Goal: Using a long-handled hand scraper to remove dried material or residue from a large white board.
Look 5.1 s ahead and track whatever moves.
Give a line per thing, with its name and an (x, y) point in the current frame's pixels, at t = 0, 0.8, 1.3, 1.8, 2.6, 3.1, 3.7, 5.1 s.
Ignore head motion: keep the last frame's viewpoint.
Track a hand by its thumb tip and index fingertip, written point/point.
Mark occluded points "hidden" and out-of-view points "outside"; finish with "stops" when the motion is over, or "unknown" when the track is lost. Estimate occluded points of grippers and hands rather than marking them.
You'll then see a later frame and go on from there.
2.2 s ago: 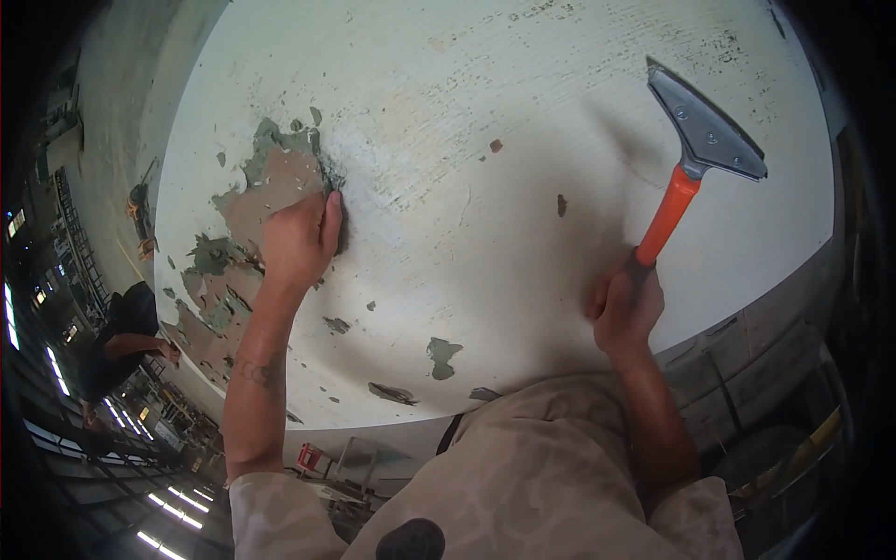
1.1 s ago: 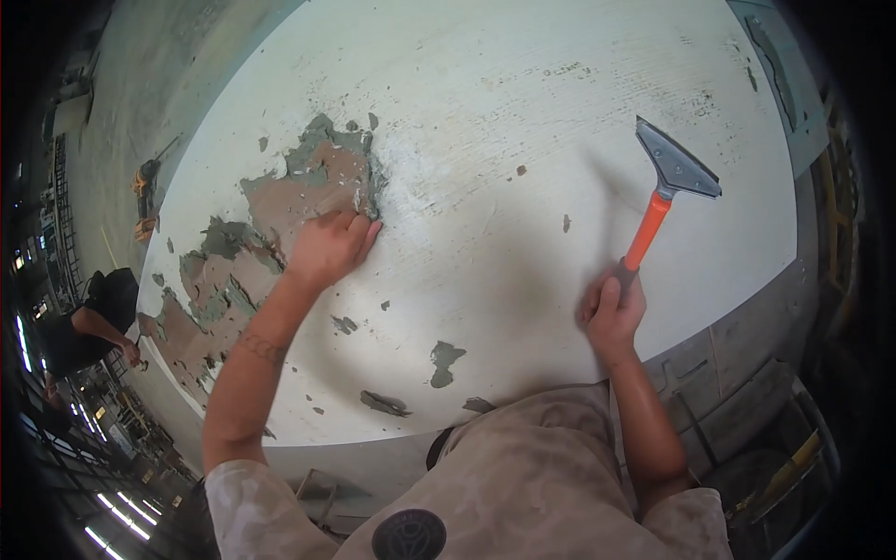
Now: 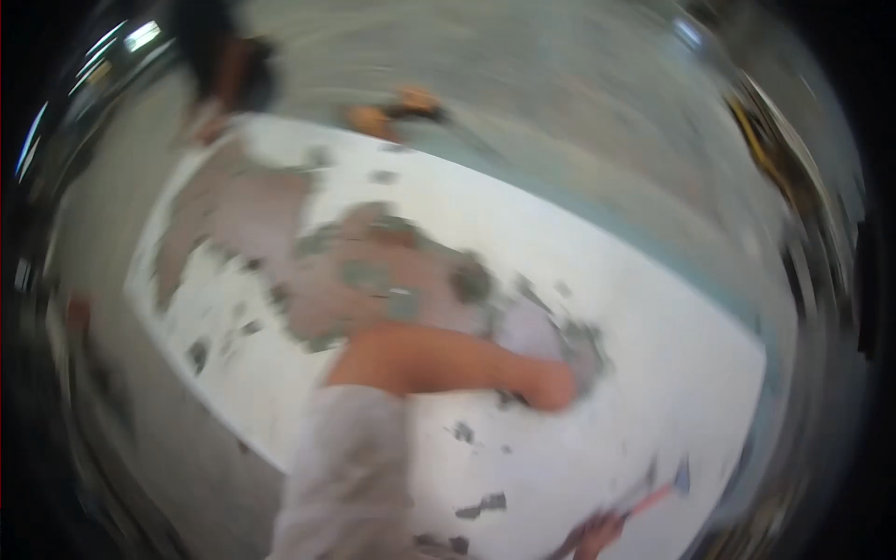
orange-handled metal scraper: (652, 497) (645, 492) (616, 473) (596, 435) (596, 415) (599, 414) (606, 431) (590, 423)
left hand: (550, 404)/(544, 398) (547, 399)/(533, 379) (519, 407)/(522, 395) (427, 392)/(420, 357) (429, 389)/(420, 351) stops
right hand: (625, 509)/(614, 518) (610, 507)/(597, 515) (582, 510)/(584, 508) (609, 469)/(598, 486) (617, 446)/(619, 462) (618, 439)/(621, 458) (642, 462)/(623, 466) (605, 457)/(602, 485)

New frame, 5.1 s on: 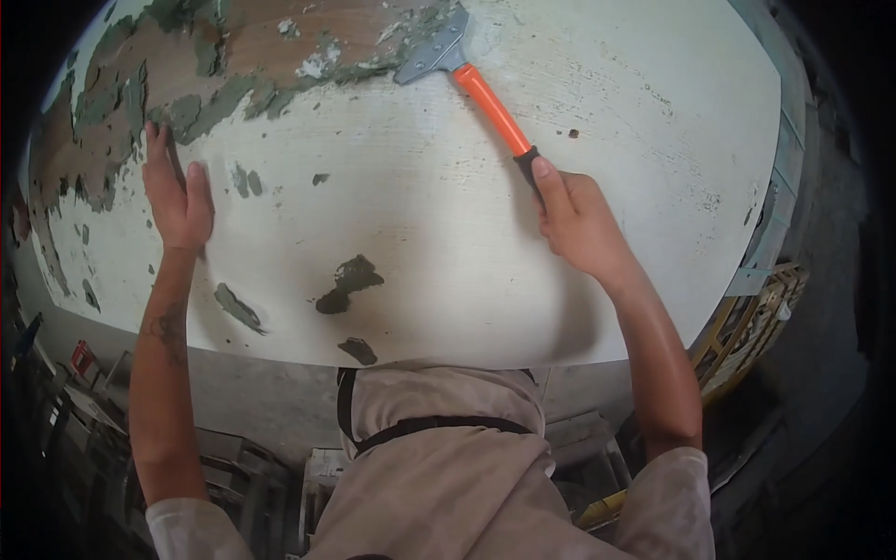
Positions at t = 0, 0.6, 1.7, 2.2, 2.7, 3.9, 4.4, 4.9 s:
orange-handled metal scraper: (484, 99) (475, 106) (472, 182) (435, 155) (468, 198) (458, 157) (469, 119) (470, 123)
left hand: (195, 160)/(163, 125) (196, 161)/(163, 126) (202, 158)/(167, 124) (198, 171)/(160, 140) (520, 269)/(523, 249) (490, 198)/(529, 214) (510, 156)/(550, 185) (506, 154)/(550, 182)
right hand: (538, 159)/(552, 217) (517, 168)/(508, 209) (545, 259)/(510, 240) (488, 221)/(463, 251) (513, 260)/(494, 280) (510, 205)/(501, 231) (537, 178)/(524, 210) (537, 160)/(523, 192)

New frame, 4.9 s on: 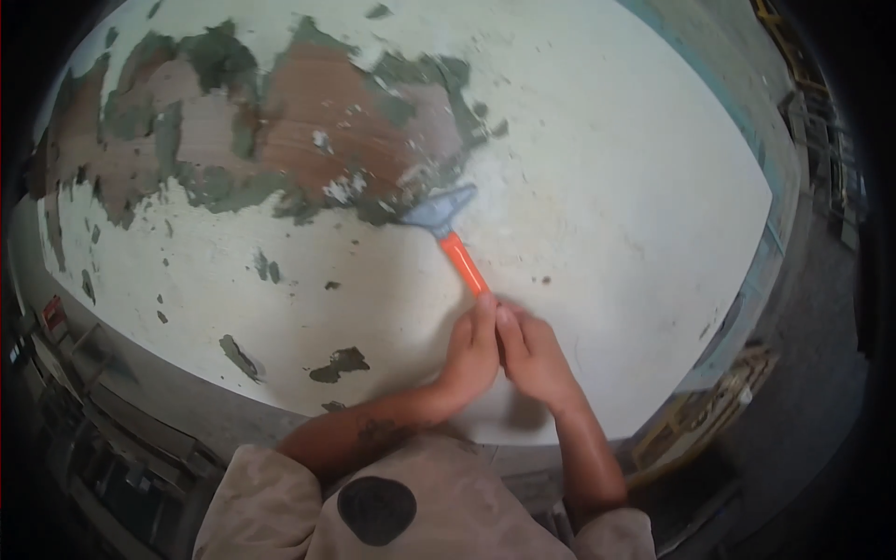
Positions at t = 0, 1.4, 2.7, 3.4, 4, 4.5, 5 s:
orange-handled metal scraper: (459, 258) (436, 258) (469, 259) (494, 311) (557, 372) stops
left hand: (482, 295)/(515, 316) (442, 296)/(469, 317) (465, 302)/(475, 314) (388, 272)/(366, 236) (397, 166)/(370, 160) (286, 304)/(291, 247) (322, 205)/(309, 185)
right hand: (505, 308)/(490, 323) (465, 331)/(462, 326) (459, 335)/(455, 306) (481, 367)/(469, 375) (515, 401)/(495, 405) (524, 401)/(501, 403) (526, 398)/(504, 403)

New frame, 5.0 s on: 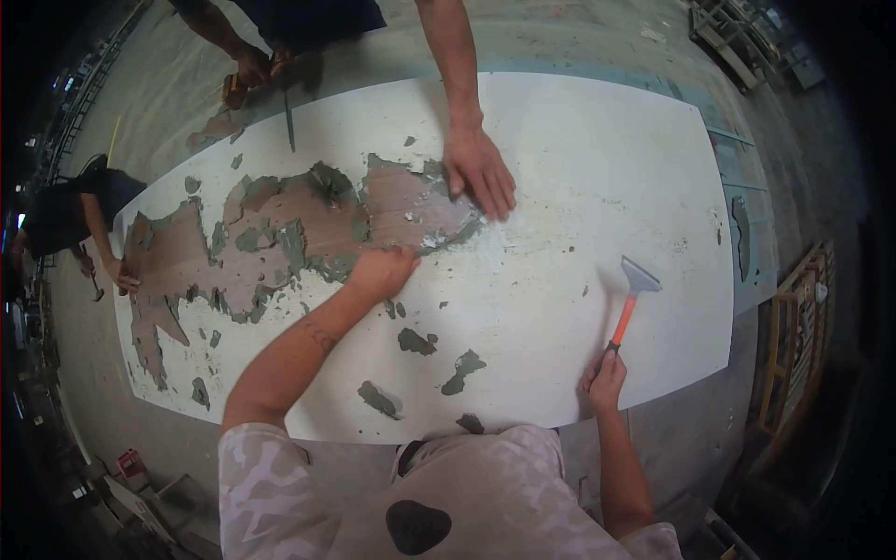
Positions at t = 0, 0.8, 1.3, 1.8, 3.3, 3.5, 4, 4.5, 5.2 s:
orange-handled metal scraper: (626, 314) (621, 314) (623, 317) (621, 319) (615, 321) (611, 323) (621, 320) (615, 330) (625, 320)
left hand: (416, 266)/(402, 258) (407, 246)/(402, 256) (488, 252)/(463, 209) (483, 216)/(467, 198) (443, 180)/(437, 203) (409, 220)/(397, 239) (480, 212)/(460, 211) (479, 194)/(463, 198) (417, 293)/(419, 275)
right hand: (611, 349)/(598, 365) (596, 350)/(592, 362) (597, 351)/(594, 364) (595, 354)/(591, 367) (589, 357)/(587, 365) (586, 356)/(587, 361) (592, 355)/(590, 366) (589, 361)/(587, 366) (595, 354)/(593, 361)

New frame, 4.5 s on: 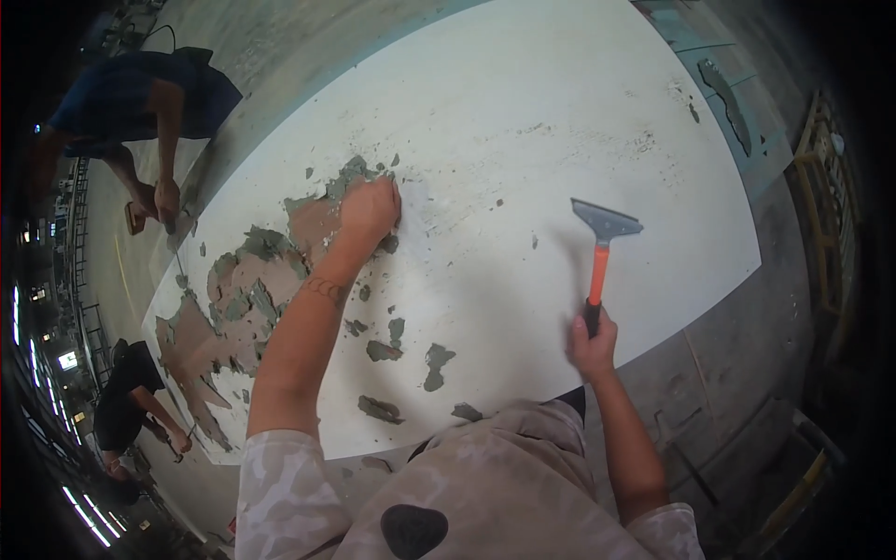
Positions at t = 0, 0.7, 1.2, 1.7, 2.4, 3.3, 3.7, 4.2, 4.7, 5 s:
orange-handled metal scraper: (599, 269) (606, 254) (608, 240) (529, 260) (430, 272) (414, 298) (400, 297) (411, 300) (417, 300) (420, 308)
left hand: (394, 186)/(383, 197) (371, 306)/(368, 288) (365, 303)/(353, 284) (369, 320)/(352, 300) (358, 321)/(340, 308) (358, 321)/(341, 309) (364, 330)/(343, 317) (425, 330)/(453, 340) (430, 323)/(452, 331) (437, 333)/(460, 345)
right hand: (576, 315)/(579, 319) (583, 304)/(585, 312) (591, 287)/(593, 304) (550, 302)/(546, 329) (486, 307)/(466, 324) (466, 330)/(446, 344) (446, 337)/(433, 343) (437, 347)/(435, 335) (447, 346)/(443, 330) (452, 357)/(447, 357)

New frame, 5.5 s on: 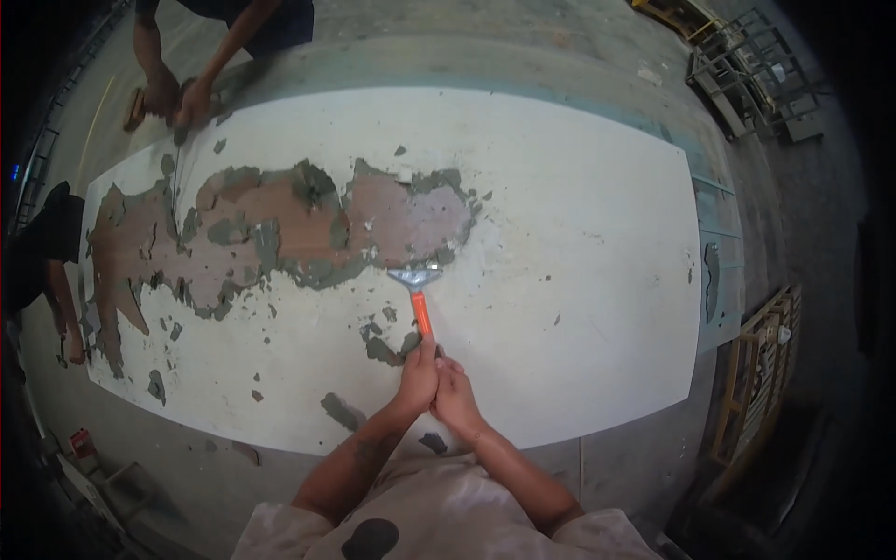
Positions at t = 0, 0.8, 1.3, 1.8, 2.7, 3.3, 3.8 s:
orange-handled metal scraper: (421, 309) (459, 320) (452, 306) (464, 320) (469, 310) (452, 315) (457, 307)
left hand: (425, 333)/(442, 355) (361, 231)/(361, 212) (362, 233)/(365, 223) (357, 228)/(363, 218) (372, 240)/(372, 225) (346, 227)/(347, 210) (321, 404)/(318, 397)
right hand: (443, 355)/(428, 361) (487, 362)/(475, 384) (479, 346)/(472, 373) (497, 369)/(485, 381) (483, 347)/(479, 374) (466, 337)/(467, 367) (474, 333)/(476, 370)

